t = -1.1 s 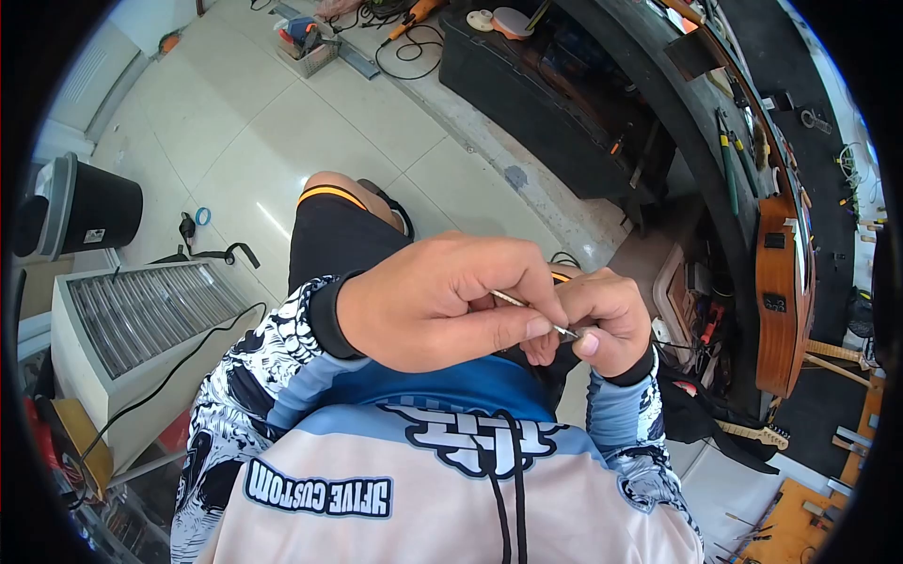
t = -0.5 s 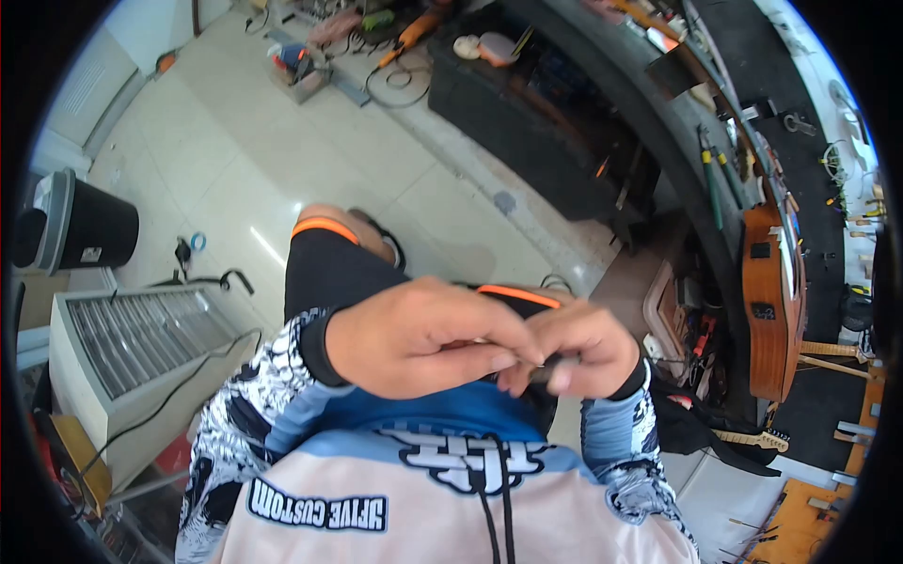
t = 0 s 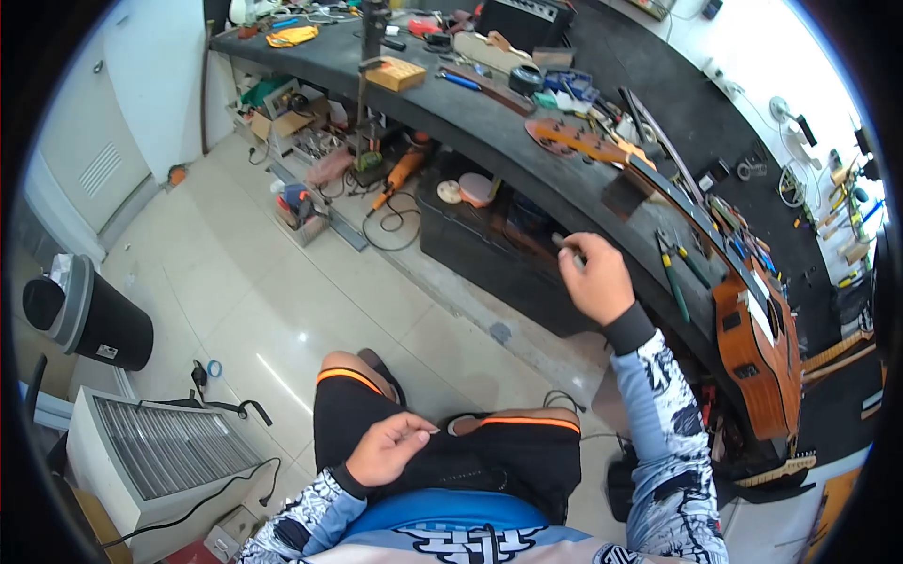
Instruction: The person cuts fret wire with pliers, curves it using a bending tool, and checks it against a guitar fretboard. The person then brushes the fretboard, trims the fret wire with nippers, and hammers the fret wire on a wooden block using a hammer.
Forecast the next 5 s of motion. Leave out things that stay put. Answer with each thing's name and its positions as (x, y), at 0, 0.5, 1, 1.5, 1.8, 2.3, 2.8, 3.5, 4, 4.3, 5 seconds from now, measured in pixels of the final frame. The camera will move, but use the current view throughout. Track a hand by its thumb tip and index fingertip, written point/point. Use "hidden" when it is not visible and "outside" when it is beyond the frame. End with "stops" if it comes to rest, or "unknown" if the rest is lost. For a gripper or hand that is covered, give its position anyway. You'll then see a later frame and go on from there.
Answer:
short silver fret wire: (429, 431) (378, 345) (360, 120) (395, 77) (398, 77) (394, 69) stops
small metal nippers: (564, 244) (549, 165) hidden hidden hidden hidden hidden hidden hidden hidden hidden
blue-handled fret hammer: (460, 80) (460, 80) (450, 71) (449, 81) (452, 78) (424, 62) (418, 65) (412, 69) (421, 63) (422, 62) (411, 66)
left hand: (428, 436)/(434, 432) (373, 349)/(375, 348) (357, 121)/(357, 126) (392, 77)/(389, 84) (393, 77)/(391, 83) (392, 72)/(390, 74) stops
right hand: (567, 254)/(570, 246) (550, 170)/(554, 157) (462, 81)/(466, 74) (452, 84)/(459, 86) (450, 80)/(454, 83) (419, 68)/(421, 64) stops

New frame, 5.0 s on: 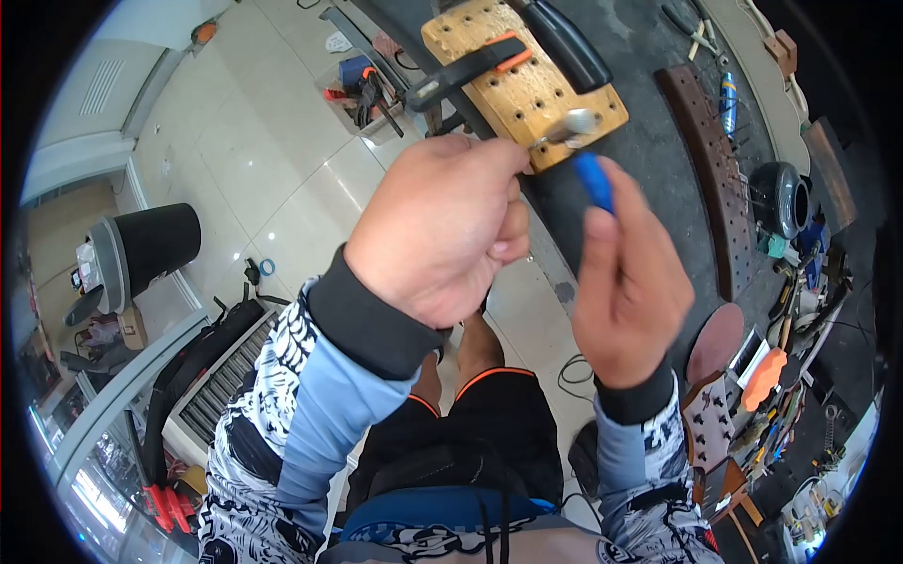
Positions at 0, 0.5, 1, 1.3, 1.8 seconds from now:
blue-handled fret hammer: (594, 179) (629, 193) (594, 185) (636, 210) (603, 189)

